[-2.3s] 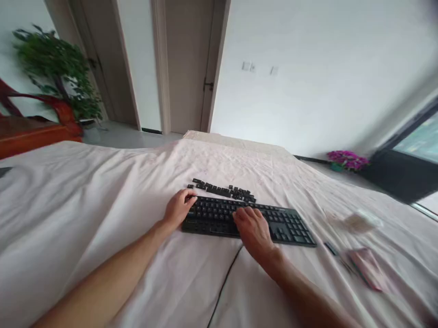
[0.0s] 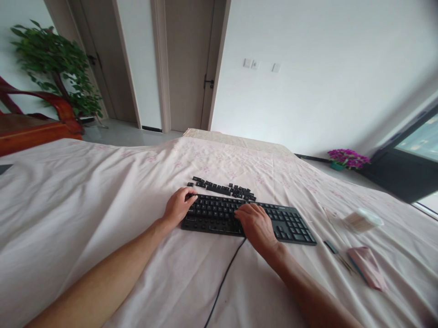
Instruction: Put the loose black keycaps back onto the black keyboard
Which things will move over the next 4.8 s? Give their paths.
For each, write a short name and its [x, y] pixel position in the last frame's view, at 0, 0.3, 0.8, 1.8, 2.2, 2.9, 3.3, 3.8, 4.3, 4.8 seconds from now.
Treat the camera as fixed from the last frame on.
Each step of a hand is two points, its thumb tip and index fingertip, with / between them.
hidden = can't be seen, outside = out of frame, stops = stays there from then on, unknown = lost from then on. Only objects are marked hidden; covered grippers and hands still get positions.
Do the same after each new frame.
small black keycap: [231, 185] [231, 185] [231, 185] [231, 185] [231, 185] hidden hidden [238, 199] [240, 215] hidden
right hand: [237, 215]/[236, 218] [241, 217]/[236, 218] [238, 218]/[236, 220] [235, 219]/[233, 221] [240, 225]/[231, 221] [234, 183]/[233, 184] [232, 185]/[232, 185] [239, 201]/[236, 199] [242, 217]/[239, 216] [244, 219]/[242, 224]

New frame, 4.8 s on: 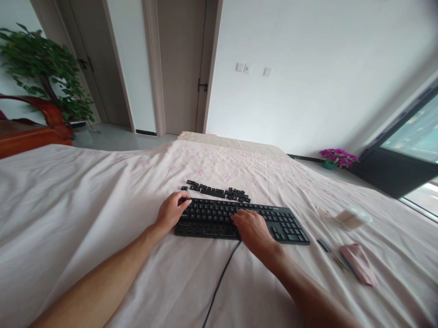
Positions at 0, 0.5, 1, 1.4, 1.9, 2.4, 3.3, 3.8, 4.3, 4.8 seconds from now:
small black keycap: [231, 189] [231, 189] [231, 189] [231, 189] [231, 189] [231, 189] [230, 187] [230, 186] [241, 217] hidden
right hand: [238, 221]/[237, 227] [235, 220]/[232, 221] [236, 220]/[232, 219] [235, 221]/[231, 220] [236, 221]/[235, 225] [243, 234]/[230, 223] [234, 188]/[231, 187] [232, 187]/[231, 186] [244, 218]/[240, 218] [240, 221]/[237, 222]

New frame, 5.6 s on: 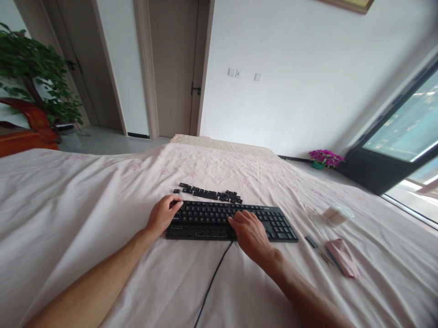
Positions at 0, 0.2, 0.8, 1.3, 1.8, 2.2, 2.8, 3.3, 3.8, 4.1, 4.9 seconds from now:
small black keycap: [228, 191] [228, 191] hidden hidden [223, 193] [227, 210] [224, 221] [221, 226] [218, 233] stops
left hand: [180, 203]/[181, 201] [180, 203]/[182, 201] [180, 202]/[181, 201] [180, 202]/[182, 200] [181, 202]/[182, 200] [180, 202]/[180, 200] [181, 202]/[182, 200] [217, 232]/[218, 222] [213, 234]/[219, 228] [213, 236]/[218, 231] [212, 240]/[218, 225]
right hand: [235, 224]/[230, 227] [237, 230]/[230, 229] [231, 188]/[231, 189] [228, 191]/[229, 190] [226, 193]/[222, 192] [227, 213]/[225, 210] [225, 222]/[222, 222] [223, 230]/[219, 229] [221, 234]/[215, 236] [221, 234]/[215, 236] [225, 232]/[219, 234]

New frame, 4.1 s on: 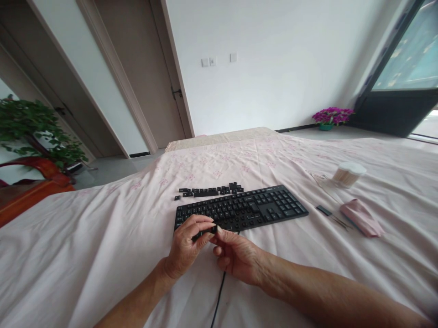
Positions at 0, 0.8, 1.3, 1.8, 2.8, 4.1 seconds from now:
left hand: [210, 233]/[214, 227] [211, 238]/[212, 221] [173, 205]/[173, 201] [174, 206]/[175, 202] [176, 208]/[178, 204] [177, 209]/[180, 205]
right hand: [217, 230]/[215, 232] [217, 227]/[216, 230] [241, 209]/[237, 211] [238, 212]/[238, 215] [237, 212]/[241, 218] [237, 212]/[237, 214]

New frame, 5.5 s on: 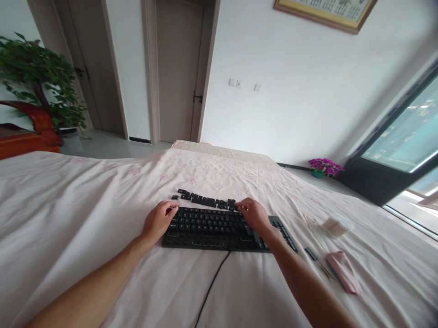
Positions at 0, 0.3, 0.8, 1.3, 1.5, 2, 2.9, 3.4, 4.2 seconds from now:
small black keycap: [230, 200] hidden hidden hidden hidden [236, 214] [239, 229] hidden hidden
right hand: [241, 208]/[236, 204] [233, 197]/[232, 199] [229, 194]/[228, 194] [228, 196]/[226, 194] [228, 197]/[227, 195] [236, 216]/[234, 214] [239, 232]/[241, 235] [246, 235]/[238, 233] [238, 198]/[239, 203]

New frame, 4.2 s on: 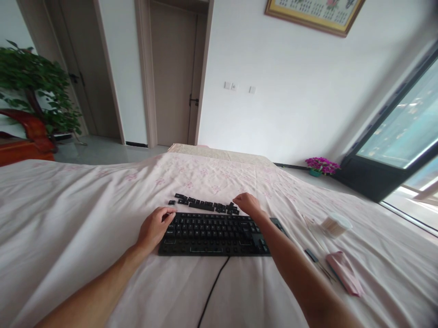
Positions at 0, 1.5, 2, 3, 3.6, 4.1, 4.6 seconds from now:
small black keycap: hidden [242, 220] [243, 232] hidden hidden hidden hidden
left hand: [172, 214]/[175, 212] [172, 214]/[175, 212] [173, 214]/[175, 212] [173, 215]/[175, 213] [171, 213]/[174, 210] [164, 204]/[167, 204] [161, 203]/[166, 202]
right hand: [236, 201]/[237, 205] [245, 221]/[241, 220] [245, 236]/[243, 238] [251, 242]/[241, 236] [250, 219]/[242, 216] [191, 195]/[188, 194] [179, 193]/[179, 193]

